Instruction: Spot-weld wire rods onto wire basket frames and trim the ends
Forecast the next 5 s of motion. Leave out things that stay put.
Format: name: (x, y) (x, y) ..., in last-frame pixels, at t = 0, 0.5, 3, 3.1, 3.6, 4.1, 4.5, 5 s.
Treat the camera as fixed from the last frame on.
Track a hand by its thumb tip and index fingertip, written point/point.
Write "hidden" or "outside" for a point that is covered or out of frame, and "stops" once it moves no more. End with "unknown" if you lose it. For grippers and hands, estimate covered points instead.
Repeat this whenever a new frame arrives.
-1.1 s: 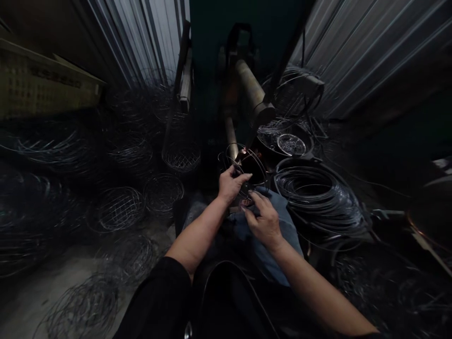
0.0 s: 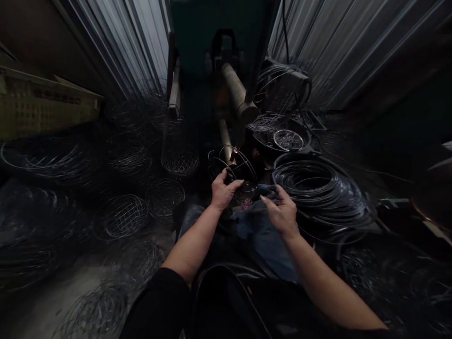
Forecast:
round wire basket frame: (232, 173) (231, 203) (239, 222) (238, 224) (237, 225) (238, 226) (239, 226) (246, 222)
yellow-handled needle-nose pliers: hidden hidden (306, 272) (294, 260) (292, 258) (289, 262) (304, 263) (312, 267)
left hand: (243, 181)/(236, 173) (232, 214)/(228, 196) (249, 251)/(239, 226) (248, 252)/(237, 226) (247, 256)/(236, 227) (248, 258)/(238, 228) (249, 259)/(240, 229) (250, 252)/(250, 224)
right hand: (262, 195)/(267, 186) (272, 205)/(272, 200) (324, 323)/(305, 286) (301, 303)/(288, 270) (298, 294)/(289, 265) (299, 298)/(289, 270) (313, 301)/(305, 273) (318, 306)/(313, 280)

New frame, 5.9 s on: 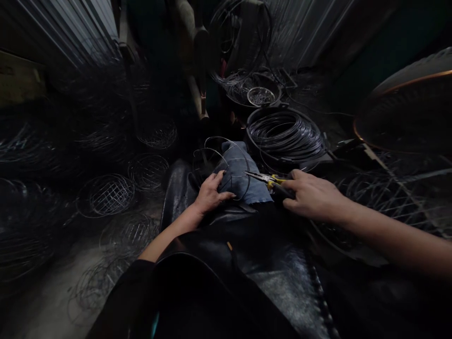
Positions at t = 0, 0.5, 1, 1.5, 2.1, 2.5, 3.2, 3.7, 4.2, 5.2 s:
round wire basket frame: (222, 169) (221, 170) (229, 173) (230, 173) (230, 173) (231, 172) (230, 174) (231, 174) (230, 174) (220, 160)
yellow-handled needle-nose pliers: (272, 181) (267, 189) (271, 188) (275, 186) (269, 192) (276, 188) (270, 189) (269, 193) (267, 194) (247, 174)
left hand: (234, 195)/(228, 171) (234, 198)/(226, 173) (227, 189)/(229, 170) (232, 189)/(231, 174) (228, 186)/(231, 175) (228, 188)/(231, 179) (227, 187)/(230, 178) (227, 187)/(231, 180) (227, 188)/(230, 181) (207, 165)/(224, 157)
right hand: (284, 199)/(283, 196) (281, 214)/(283, 210) (287, 209)/(286, 208) (292, 206)/(288, 202) (275, 212)/(275, 210) (292, 207)/(293, 206) (284, 213)/(284, 208) (282, 220)/(279, 215) (280, 221)/(277, 218) (260, 202)/(251, 196)

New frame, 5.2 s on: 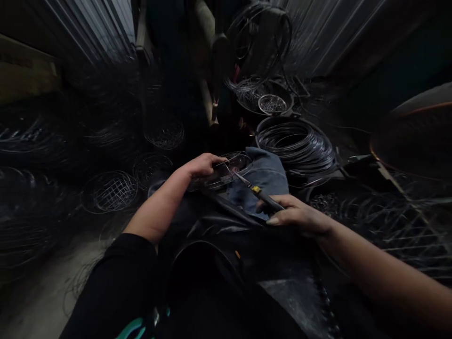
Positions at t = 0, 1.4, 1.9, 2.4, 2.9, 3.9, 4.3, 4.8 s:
round wire basket frame: (227, 169) (213, 175) (218, 179) (222, 181) (221, 180) (217, 182) (216, 185) (219, 186)
yellow-handled needle-nose pliers: (256, 190) (244, 181) (247, 187) (250, 191) (249, 191) (244, 200) (245, 201) (246, 206)
left hand: (213, 174)/(231, 166) (201, 165)/(207, 148) (218, 172)/(215, 168) (233, 172)/(229, 170) (230, 173)/(228, 169) (217, 165)/(215, 172) (220, 170)/(218, 174) (222, 173)/(220, 173)
right hand: (269, 223)/(258, 213) (261, 197)/(258, 195) (266, 207)/(259, 205) (270, 210)/(265, 209) (270, 203)/(267, 204) (263, 223)/(257, 219) (268, 222)/(262, 218) (264, 231)/(259, 226)

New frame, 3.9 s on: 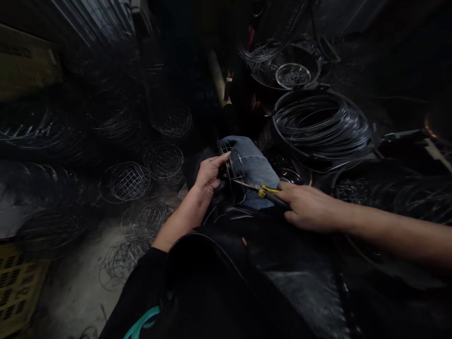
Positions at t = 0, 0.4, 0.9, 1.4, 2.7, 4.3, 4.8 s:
round wire basket frame: (232, 171) (231, 175) (235, 176) (233, 176) (235, 176) (236, 174) (238, 157)
yellow-handled needle-nose pliers: (263, 190) (264, 192) (265, 196) (262, 200) (270, 186) (268, 194) (269, 154)
left hand: (232, 153)/(229, 160) (236, 158)/(232, 163) (238, 162)/(234, 161) (236, 163)/(232, 161) (242, 161)/(237, 162) (237, 157)/(236, 162) (220, 161)/(212, 151)
right hand: (286, 214)/(278, 210) (292, 214)/(285, 210) (288, 223)/(281, 218) (288, 230)/(280, 224) (293, 202)/(281, 184) (282, 220)/(276, 206) (275, 168)/(273, 165)

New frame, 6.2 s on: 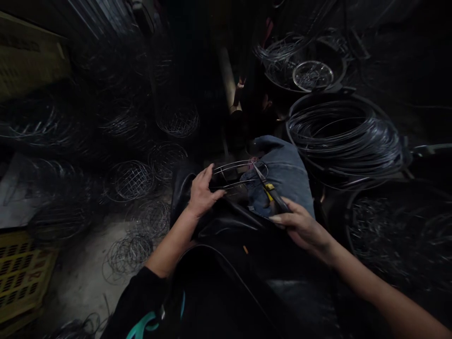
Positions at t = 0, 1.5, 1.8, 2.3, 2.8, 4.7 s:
yellow-handled needle-nose pliers: (270, 189) (242, 191) (242, 191) (249, 190) (251, 192) (321, 196)
left hand: (225, 190)/(216, 164) (249, 191)/(247, 203) (249, 191)/(245, 203) (259, 191)/(254, 199) (261, 191)/(255, 203) (213, 182)/(208, 165)
right hand: (270, 217)/(272, 208) (250, 225)/(243, 217) (252, 222)/(242, 215) (250, 221)/(246, 218) (261, 221)/(254, 216) (319, 215)/(315, 214)

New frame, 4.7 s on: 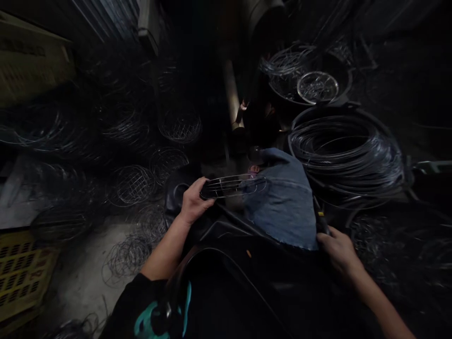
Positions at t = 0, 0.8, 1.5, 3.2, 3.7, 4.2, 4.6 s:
round wire basket frame: (234, 186) (237, 140) (237, 131) hidden (228, 168) (215, 158) (212, 151)
yellow-handled needle-nose pliers: (321, 216) (318, 204) (317, 202) (331, 235) hidden hidden hidden
left hand: (213, 198)/(209, 181) (216, 155)/(204, 136) (217, 149)/(205, 132) unknown
right hand: (318, 235)/(314, 233) (303, 219)/(305, 213) (301, 218)/(304, 212) (321, 243)/(319, 244) unknown

